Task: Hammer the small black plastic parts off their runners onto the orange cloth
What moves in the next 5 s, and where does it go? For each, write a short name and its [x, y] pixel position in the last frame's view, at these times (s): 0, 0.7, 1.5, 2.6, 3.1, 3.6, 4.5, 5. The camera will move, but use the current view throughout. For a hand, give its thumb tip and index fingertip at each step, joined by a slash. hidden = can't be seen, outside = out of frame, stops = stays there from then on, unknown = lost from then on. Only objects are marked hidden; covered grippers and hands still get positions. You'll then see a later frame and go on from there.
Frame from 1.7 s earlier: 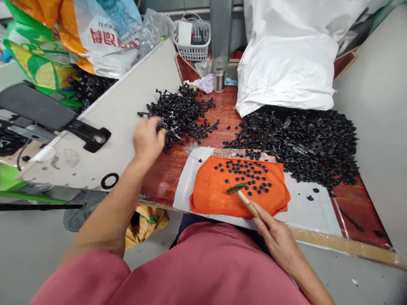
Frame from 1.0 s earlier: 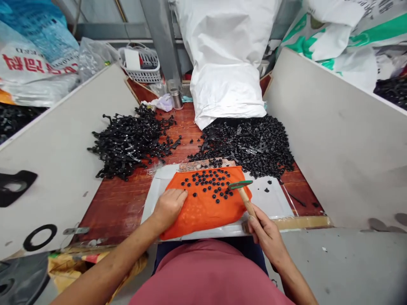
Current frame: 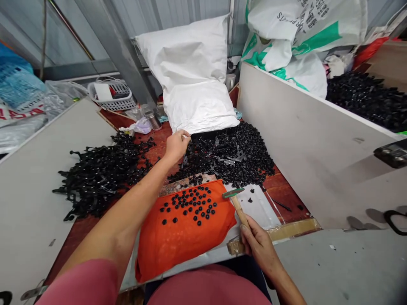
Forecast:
small hammer with green head and wooden handle: [240, 212] [211, 204] [171, 236] [127, 290] [170, 240] [171, 237] [196, 257] [201, 253]
branched black plastic runner: [185, 137] [171, 210] [118, 274] [16, 304] [140, 267] [148, 271] [140, 242] [146, 239]
branched black plastic runner: hidden [176, 231] [142, 261] [111, 254] [102, 257] stops
left hand: [189, 140]/[190, 139] [170, 210]/[170, 200] [110, 272]/[110, 271] outside [125, 261]/[135, 240] [149, 283]/[159, 238] [150, 227]/[146, 234] [155, 225]/[151, 234]
right hand: [242, 225]/[235, 215] [206, 221]/[205, 214] [178, 249]/[177, 241] [133, 268]/[122, 267] [166, 253]/[160, 252] [170, 255]/[177, 263] [202, 265]/[191, 254] [209, 261]/[201, 250]

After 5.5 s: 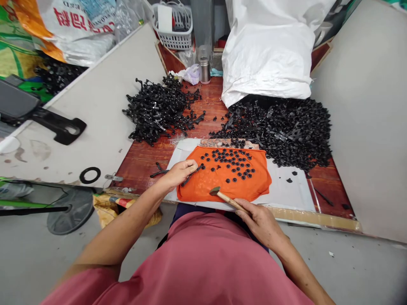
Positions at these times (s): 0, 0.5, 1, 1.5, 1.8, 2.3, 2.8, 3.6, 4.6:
small hammer with green head and wooden handle: [231, 202] [230, 202] [221, 168] [220, 175] [222, 173] [238, 169] [239, 173] [234, 171] [221, 165]
branched black plastic runner: [192, 174] [196, 171] [198, 171] [194, 175] [190, 177] [193, 157] stops
left hand: [201, 166]/[194, 172] [198, 170]/[193, 174] [198, 169]/[193, 175] [196, 167]/[198, 172] [189, 173]/[201, 172] [192, 159]/[190, 163] [196, 156]/[194, 160] stops
right hand: [239, 210]/[231, 200] [239, 209]/[230, 200] [232, 182]/[225, 165] [226, 185]/[220, 169] [227, 180]/[220, 165] [244, 180]/[238, 164] [248, 185]/[241, 170] [241, 180]/[235, 166] [223, 170]/[219, 155]

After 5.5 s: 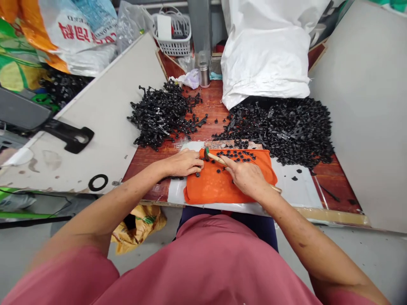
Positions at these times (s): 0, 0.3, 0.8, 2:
small hammer with green head and wooden handle: [226, 164] [237, 154] [242, 164] [229, 154]
branched black plastic runner: [200, 163] [195, 156] [203, 155] [205, 154]
left hand: [201, 170]/[199, 172] [200, 152]/[198, 156] [209, 152]/[205, 148] [210, 152]/[205, 150]
right hand: [227, 168]/[221, 156] [242, 165]/[235, 151] [248, 174]/[241, 163] [235, 164]/[230, 149]

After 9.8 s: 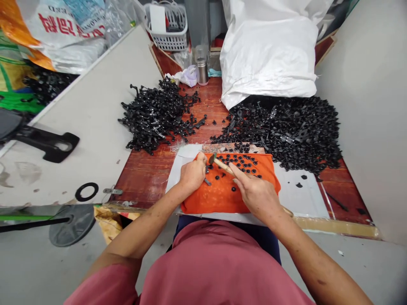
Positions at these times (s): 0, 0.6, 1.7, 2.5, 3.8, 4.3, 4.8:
small hammer with green head and wooden handle: [230, 171] [233, 171] [252, 181] [238, 184] [258, 188] [256, 188] [246, 176]
branched black plastic runner: [206, 174] [202, 178] [208, 181] [209, 186] [211, 161] stops
left hand: [204, 161]/[203, 162] [200, 179]/[210, 180] [210, 175]/[204, 185] [212, 181]/[206, 187] [212, 162]/[211, 167] stops
right hand: [237, 181]/[230, 164] [236, 175]/[228, 162] [261, 193]/[254, 177] [247, 197]/[241, 178] [265, 201]/[260, 184] [263, 199]/[257, 183] [254, 186]/[248, 169]

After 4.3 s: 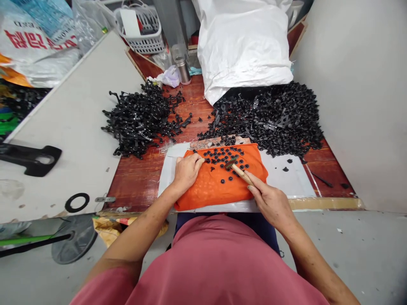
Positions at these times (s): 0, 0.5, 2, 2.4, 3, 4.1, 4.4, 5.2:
small hammer with green head and wooden handle: [244, 177] [233, 167] [271, 170] [269, 169] [268, 170] stops
left hand: [202, 159]/[202, 164] [202, 159]/[201, 164] [194, 154]/[196, 155] [213, 166]/[210, 171] [208, 160]/[209, 164] [214, 141]/[212, 145] [236, 119]/[235, 114] [223, 123]/[232, 115]
right hand: [252, 187]/[245, 172] [241, 176]/[234, 160] [275, 179]/[272, 167] [272, 178]/[269, 168] [272, 178]/[268, 168] [271, 180]/[266, 168] stops

